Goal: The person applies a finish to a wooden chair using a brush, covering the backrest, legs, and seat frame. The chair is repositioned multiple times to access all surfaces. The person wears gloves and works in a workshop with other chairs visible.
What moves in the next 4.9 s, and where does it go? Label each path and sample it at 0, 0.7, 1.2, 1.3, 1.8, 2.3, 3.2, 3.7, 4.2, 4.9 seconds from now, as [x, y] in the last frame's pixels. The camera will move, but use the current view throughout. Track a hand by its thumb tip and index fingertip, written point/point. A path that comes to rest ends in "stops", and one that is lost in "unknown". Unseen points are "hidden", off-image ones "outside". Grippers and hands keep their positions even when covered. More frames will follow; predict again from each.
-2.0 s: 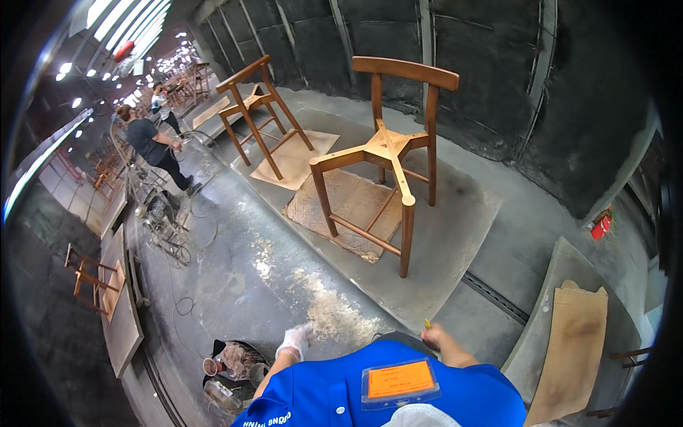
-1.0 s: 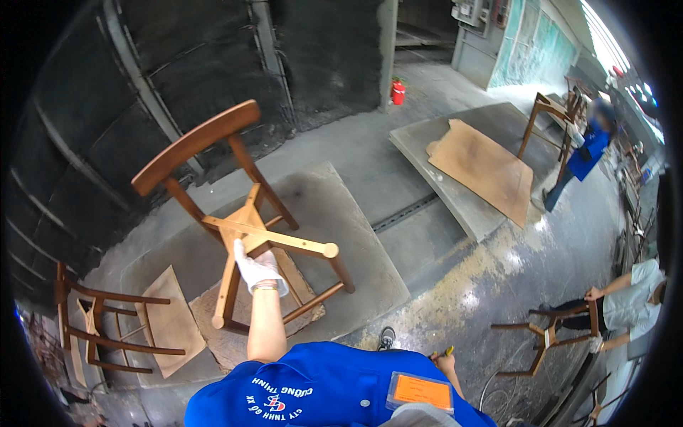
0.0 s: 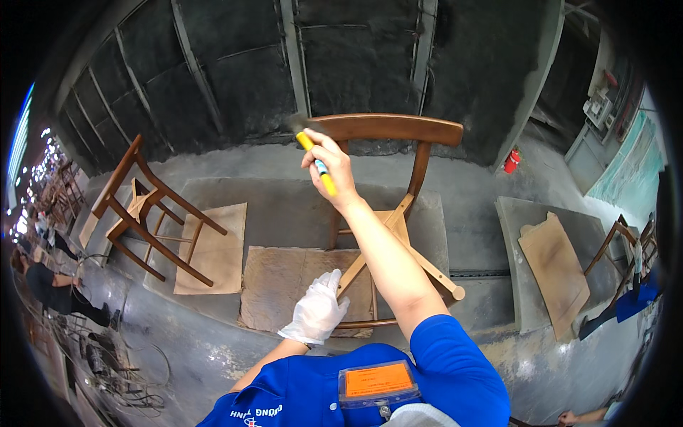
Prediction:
brown wooden chair frame: [386, 228] [387, 234] [380, 235] [388, 233] [377, 235] [380, 232] [383, 235] [381, 237] [379, 236] [388, 214]
yellow-handled paintbrush: [311, 149] [435, 134] [367, 204] [366, 220] [397, 240] [413, 206] [357, 162] [313, 176] [356, 131] [523, 304]
left hand: [345, 300]/[335, 273] [347, 301]/[338, 273] [342, 302]/[336, 273] [341, 301]/[335, 271] [339, 303]/[332, 272] [341, 303]/[334, 271] [340, 302]/[334, 272] [341, 302]/[335, 273] [342, 301]/[337, 273] [331, 273]/[322, 257]
right hand: [313, 156]/[309, 155] [426, 137]/[425, 139] [367, 220]/[365, 222] [366, 236]/[364, 238] [398, 259]/[398, 260] [420, 204]/[417, 206] [363, 175]/[365, 175] [318, 186]/[316, 183] [349, 137]/[348, 138] [523, 300]/[528, 307]

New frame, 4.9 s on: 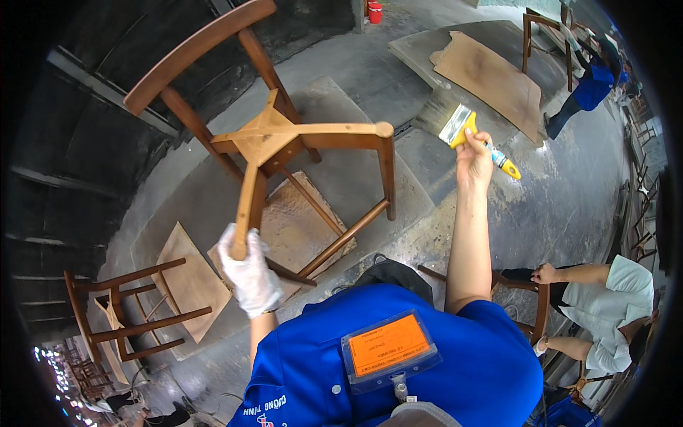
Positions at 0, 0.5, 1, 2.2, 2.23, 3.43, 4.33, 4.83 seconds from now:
brown wooden chair frame: [267, 139] [261, 114] [226, 121] [241, 125] [240, 125] [234, 121] [238, 120] [229, 117]
yellow-handled paintbrush: [467, 132] [402, 195] [409, 217] hidden hidden [381, 129] [398, 180] [288, 258]
left hand: [253, 235]/[236, 228] [185, 194]/[174, 194] [171, 181]/[164, 182] [191, 188]/[178, 198] [191, 188]/[177, 198] [180, 175]/[174, 184] [179, 170]/[178, 168] [174, 160]/[173, 155]
right hand: [464, 128]/[475, 133] [400, 191]/[408, 189] [409, 211]/[407, 212] [398, 171]/[399, 168] [395, 172]/[395, 169] [387, 133]/[394, 128] [393, 174]/[400, 171] [296, 263]/[300, 265]

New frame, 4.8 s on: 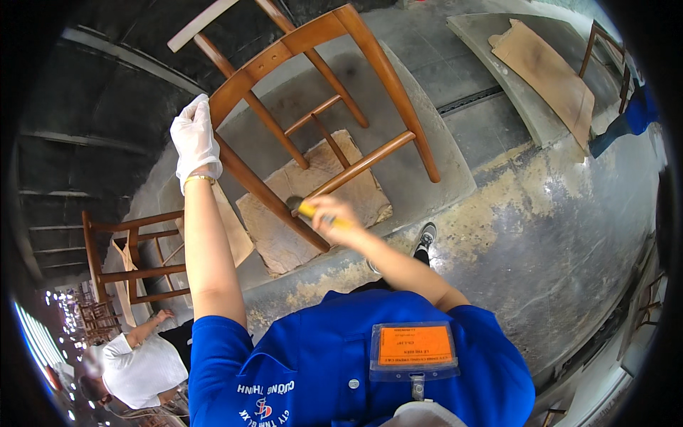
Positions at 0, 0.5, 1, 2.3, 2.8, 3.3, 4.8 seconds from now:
brown wooden chair frame: [267, 62] [265, 62] [259, 66] [261, 64] [257, 61] [249, 72] [307, 91]
yellow-handled paintbrush: [313, 211] [304, 206] [257, 104] [232, 159] [369, 238] [330, 223] [498, 240]
left hand: [205, 101]/[205, 97] [211, 104]/[211, 96] [212, 117]/[215, 107] [212, 104]/[221, 85] [212, 85]/[213, 73] [213, 89]/[215, 78] [305, 138]/[309, 141]
right hand: [321, 217]/[324, 220] [305, 210]/[307, 212] [261, 118]/[270, 119] [245, 171]/[244, 171] [355, 238]/[362, 237] [331, 230]/[341, 229] [498, 239]/[498, 236]

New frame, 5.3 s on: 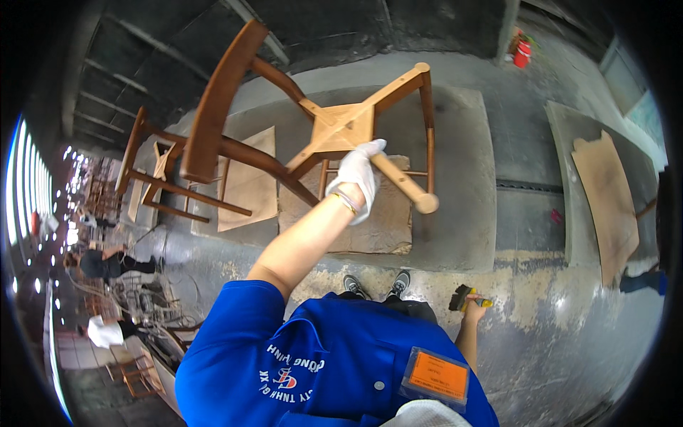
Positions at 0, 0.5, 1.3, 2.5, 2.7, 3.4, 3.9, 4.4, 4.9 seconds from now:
brown wooden chair frame: [341, 128] [347, 132] [333, 114] [328, 95] [313, 95] [279, 105] [255, 117] [310, 120] [325, 130]
yellow-handled paintbrush: [470, 300] [462, 302] [466, 225] [464, 159] [484, 233] [366, 138] [263, 145] [372, 271] [370, 278]
left hand: [377, 144]/[377, 145] [278, 160]/[268, 150] [231, 84]/[234, 92] [235, 67]/[236, 77] [237, 69]/[243, 81] [248, 82]/[256, 91] [191, 80]/[223, 65] [239, 48]/[239, 61] [236, 46]/[231, 63]
right hand: [469, 299]/[471, 294] [461, 300]/[468, 298] [462, 223]/[470, 227] [462, 161]/[472, 159] [479, 219]/[483, 225] [353, 148]/[360, 152] [264, 161]/[267, 159] [363, 270]/[366, 270] [367, 263]/[370, 265]

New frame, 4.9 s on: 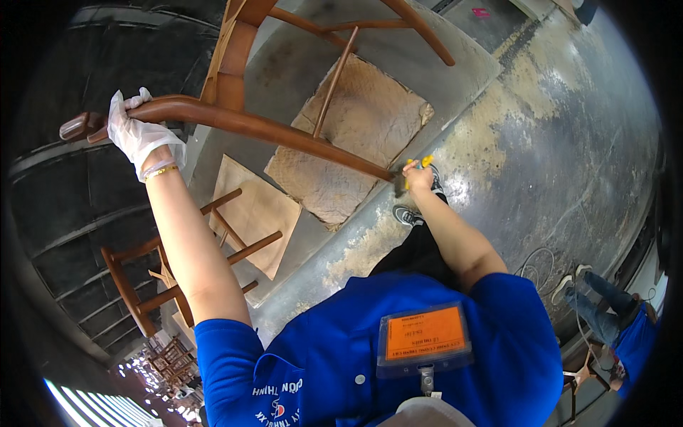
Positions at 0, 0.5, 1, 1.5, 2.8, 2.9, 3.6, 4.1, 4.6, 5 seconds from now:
brown wooden chair frame: [235, 48] [235, 46] [228, 46] [179, 90] [227, 12] [235, 8] [241, 4] stops
yellow-handled paintbrush: [411, 172] [375, 152] [349, 138] [505, 195] outside outside [199, 39] [179, 84] [279, 57] [254, 52]
left hand: [117, 96]/[125, 109] [119, 94]/[128, 105] [111, 105]/[117, 119] [115, 173]/[128, 174] [180, 51]/[176, 58] [181, 41]/[175, 51] [290, 145]/[279, 149] [338, 235]/[331, 234] [316, 256]/[314, 255] [318, 260]/[315, 259]
right hand: [396, 163]/[399, 162] [369, 155]/[379, 149] [353, 142]/[365, 140] [505, 184]/[506, 184] outside outside [221, 42]/[219, 43] [181, 113]/[191, 115] [278, 58]/[294, 54] [253, 58]/[269, 56]

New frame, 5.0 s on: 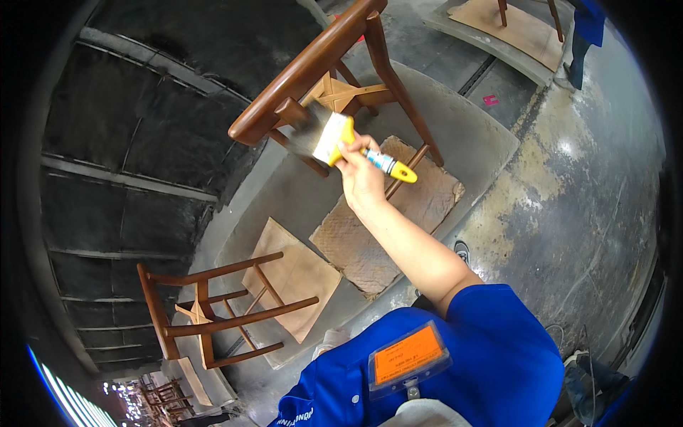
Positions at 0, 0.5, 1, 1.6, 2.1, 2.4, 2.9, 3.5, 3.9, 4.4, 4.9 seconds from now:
brown wooden chair frame: [333, 96] [333, 96] [338, 87] [337, 66] [307, 82] [297, 80] [291, 82] [305, 74] [311, 61] stops
yellow-handled paintbrush: [345, 143] [377, 166] [486, 162] [414, 78] [415, 97] [459, 118] [418, 108] [401, 151] [320, 87] [406, 26] [477, 111]
left hand: [351, 326]/[347, 325] [356, 281]/[353, 278] [306, 96]/[286, 94] [259, 71]/[264, 74] [262, 85]/[270, 96] [258, 90]/[264, 101] [252, 93]/[257, 101] [269, 86]/[274, 97] [246, 55]/[242, 67] [244, 51]/[244, 61] [240, 46]/[246, 56]
right hand: [343, 147]/[355, 148] [373, 161]/[381, 160] [483, 159]/[491, 155] [414, 80]/[423, 78] [418, 101]/[426, 100] [453, 124]/[453, 120] [425, 122]/[425, 121] [408, 148]/[409, 146] [332, 93]/[334, 92] [394, 33]/[396, 32] [473, 107]/[477, 104]

